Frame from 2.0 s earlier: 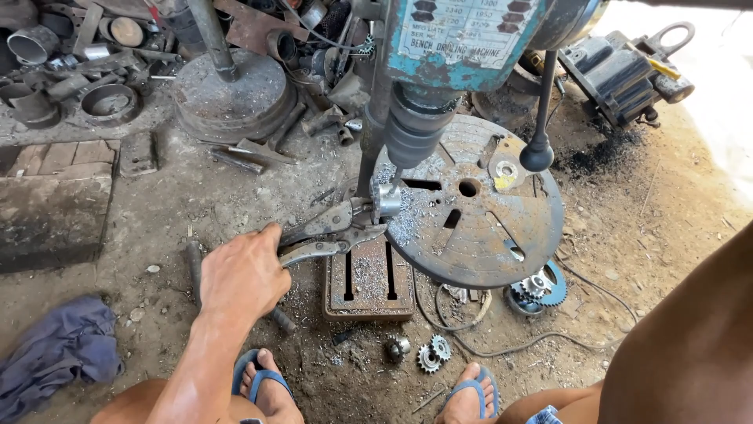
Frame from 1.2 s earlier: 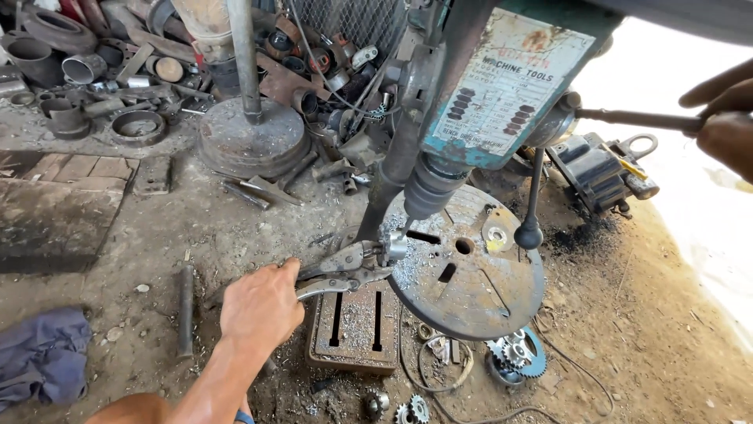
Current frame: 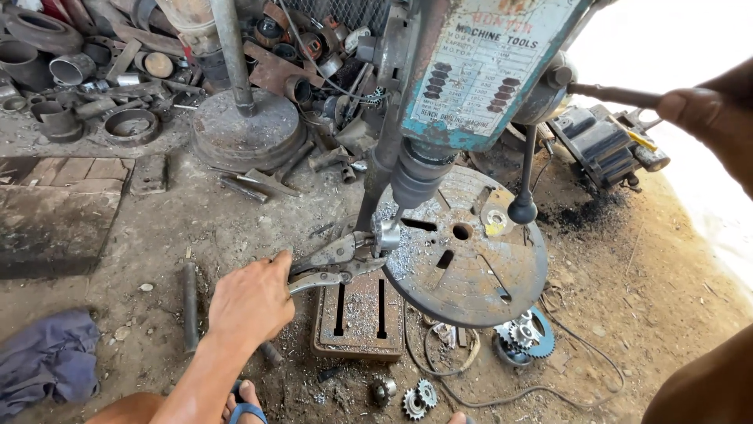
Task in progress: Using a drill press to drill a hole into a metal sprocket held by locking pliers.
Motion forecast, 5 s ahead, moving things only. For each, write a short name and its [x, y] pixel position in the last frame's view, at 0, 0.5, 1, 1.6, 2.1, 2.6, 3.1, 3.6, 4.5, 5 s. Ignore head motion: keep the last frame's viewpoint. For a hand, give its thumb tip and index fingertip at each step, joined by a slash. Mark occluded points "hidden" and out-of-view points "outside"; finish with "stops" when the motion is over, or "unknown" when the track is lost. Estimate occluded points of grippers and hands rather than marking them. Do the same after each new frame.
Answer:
drill press feed handle: [619, 95] [611, 103] [609, 103] stops
right hand: [666, 98]/[687, 104] [651, 106]/[688, 105] [653, 107]/[680, 112] [652, 108]/[676, 114] [648, 103]/[675, 112] [646, 106]/[667, 118] [645, 108]/[669, 115] [646, 107]/[668, 115] [650, 108]/[669, 118] [651, 111]/[675, 115]

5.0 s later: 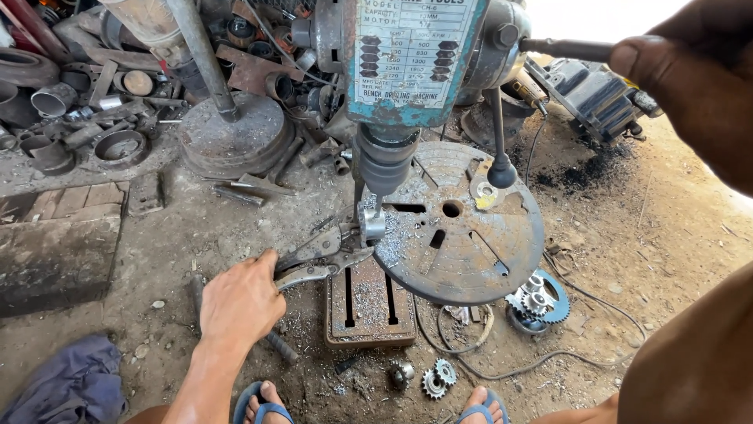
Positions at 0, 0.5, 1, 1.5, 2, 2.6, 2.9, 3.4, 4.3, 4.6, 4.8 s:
drill press feed handle: [572, 49] [574, 47] [573, 48] [576, 48] [583, 39] [581, 37] [579, 44] stops
left hand: [262, 293]/[268, 277] [266, 294]/[268, 275] [265, 295]/[268, 273] [263, 291]/[270, 261] [274, 295]/[271, 268] [275, 298]/[272, 272] [276, 299]/[272, 270] [273, 299]/[273, 268] [271, 297]/[273, 258] [272, 295]/[272, 262] [270, 295]/[272, 268]
right hand: [622, 47]/[648, 48] [622, 45]/[649, 50] [622, 45]/[646, 53] [622, 49]/[649, 45] [626, 43]/[658, 29] [626, 37]/[649, 31] [627, 44]/[649, 42] [623, 48]/[643, 46] [626, 51]/[649, 46] stops

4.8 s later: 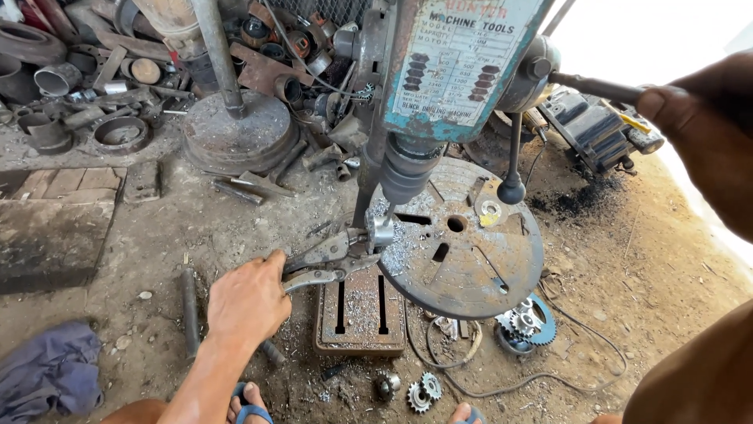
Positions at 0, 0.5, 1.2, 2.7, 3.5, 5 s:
right hand: [641, 97]/[664, 93] [638, 98]/[661, 92] [637, 92]/[646, 97] [637, 96]/[636, 91] [621, 102]/[638, 110] [624, 97]/[638, 108]

